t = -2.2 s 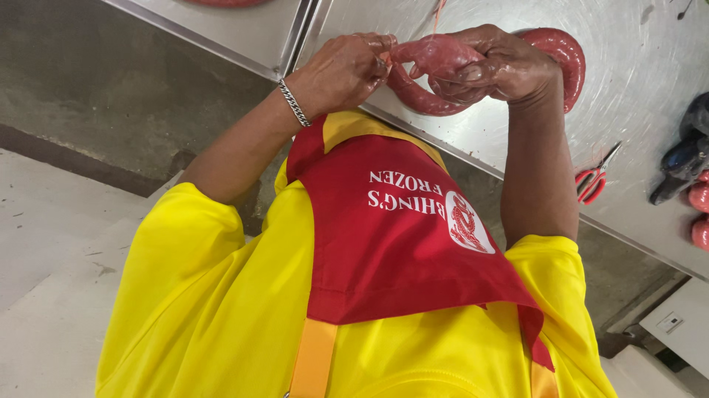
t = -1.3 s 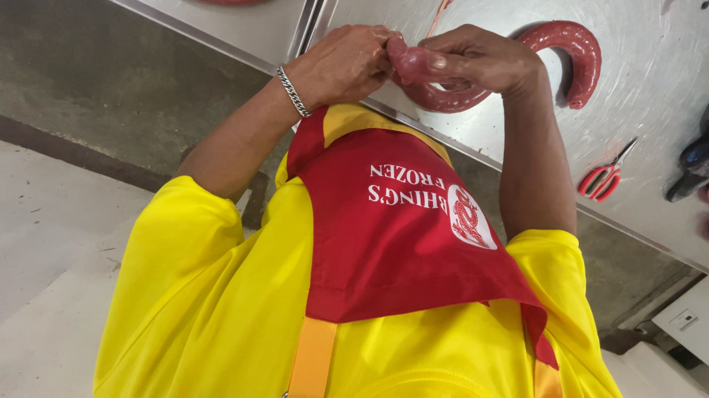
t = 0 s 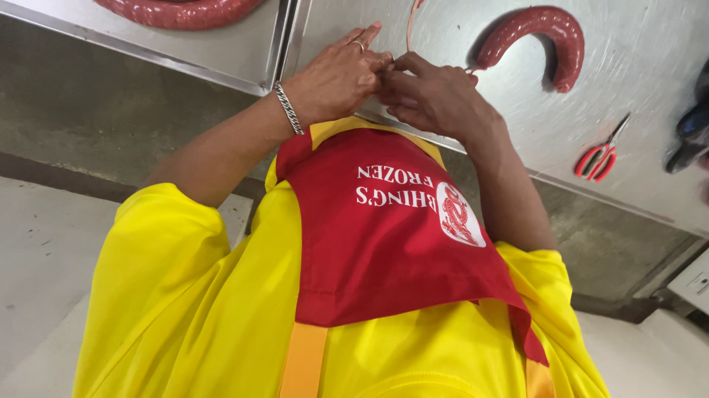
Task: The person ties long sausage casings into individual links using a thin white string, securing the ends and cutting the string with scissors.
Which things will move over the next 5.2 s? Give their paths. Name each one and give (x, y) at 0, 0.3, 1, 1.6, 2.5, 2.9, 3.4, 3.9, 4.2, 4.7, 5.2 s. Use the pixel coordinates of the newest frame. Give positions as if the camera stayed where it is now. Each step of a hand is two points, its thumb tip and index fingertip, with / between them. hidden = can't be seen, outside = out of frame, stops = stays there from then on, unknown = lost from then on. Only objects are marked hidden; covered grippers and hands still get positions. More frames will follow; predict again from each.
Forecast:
long red sausage with empty casing tail: (390, 69) (392, 66) (416, 57) (386, 63) (380, 81) (384, 58) (356, 63) (366, 64) (352, 65) stops
left hand: (371, 84)/(371, 78) (380, 89)/(371, 90) (404, 101)/(400, 98) (374, 35)/(389, 43) (353, 33)/(380, 44) (362, 10)/(378, 42) outside/(316, 14) (322, 6)/(343, 16) (322, 6)/(344, 18) (324, 14)/(353, 31) (310, 17)/(339, 37)
right hand: (400, 115)/(390, 85) (392, 116)/(393, 59) (404, 103)/(408, 58) (384, 104)/(395, 73) (374, 97)/(379, 86) (380, 74)/(396, 90) (378, 107)/(398, 93) (376, 98)/(391, 81) (346, 94)/(364, 68) (347, 95)/(366, 89) (356, 85)/(370, 82)

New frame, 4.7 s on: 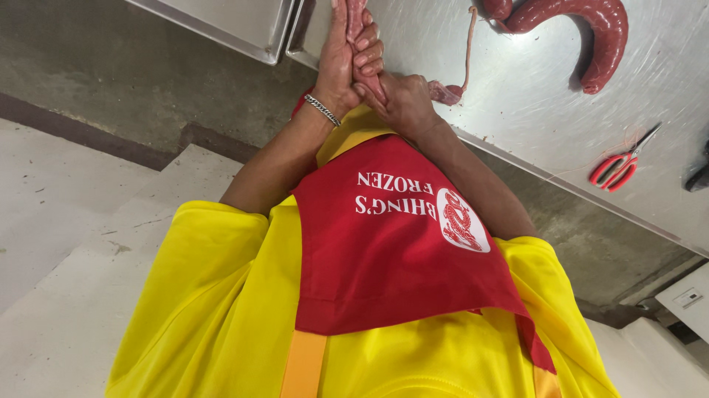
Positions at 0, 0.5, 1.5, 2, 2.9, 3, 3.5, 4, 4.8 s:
long red sausage with empty casing tail: (363, 66) (360, 63) (370, 65) (365, 67) (382, 66) (381, 66) (384, 65) (349, 38) outside
left hand: (334, 3)/(366, 22) (318, 6)/(351, 28) (348, 15)/(357, 26) (344, 19)/(338, 38) (314, 10)/(322, 35) (310, 10)/(322, 36) (350, 30)/(332, 27) (416, 105)/(431, 64) (416, 90)/(416, 84)
right hand: (358, 92)/(378, 85) (367, 82)/(383, 79) (365, 79)/(377, 83) (368, 81)/(375, 73) (430, 113)/(434, 74) (422, 111)/(426, 81) (436, 99)/(434, 95) (424, 94)/(427, 93) (513, 93)/(499, 107)

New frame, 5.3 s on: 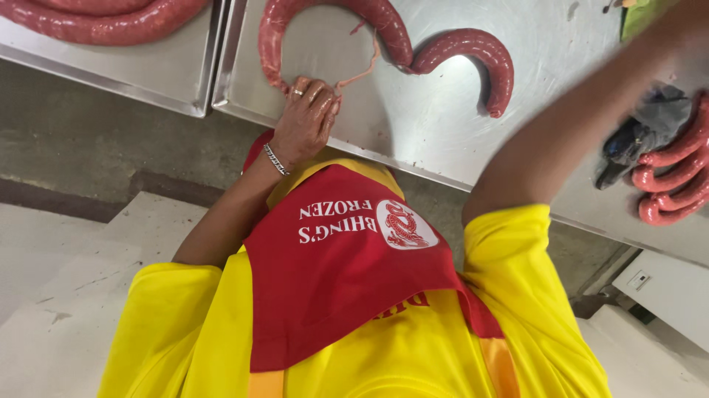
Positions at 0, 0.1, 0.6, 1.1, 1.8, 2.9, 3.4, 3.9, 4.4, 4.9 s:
long red sausage with empty casing tail: (274, 24) (272, 24) (263, 37) (267, 51) (276, 60) (294, 64) (292, 65) (297, 65) stops
left hand: (337, 106)/(335, 99) (336, 106)/(335, 98) (340, 104)/(339, 97) (321, 118)/(314, 115) (292, 108)/(300, 96) (278, 71)/(292, 68) (279, 70)/(306, 68) (287, 71)/(317, 70) (291, 74)/(319, 69) (298, 67)/(317, 67)
right hand: (575, 37)/(558, 48) (543, 37)/(529, 50) (348, 112)/(345, 107) (404, 123)/(403, 127) (427, 120)/(427, 105) (307, 102)/(309, 92) (298, 110)/(313, 100) (306, 99)/(316, 100) (307, 98)/(318, 81) (308, 86)/(317, 88)

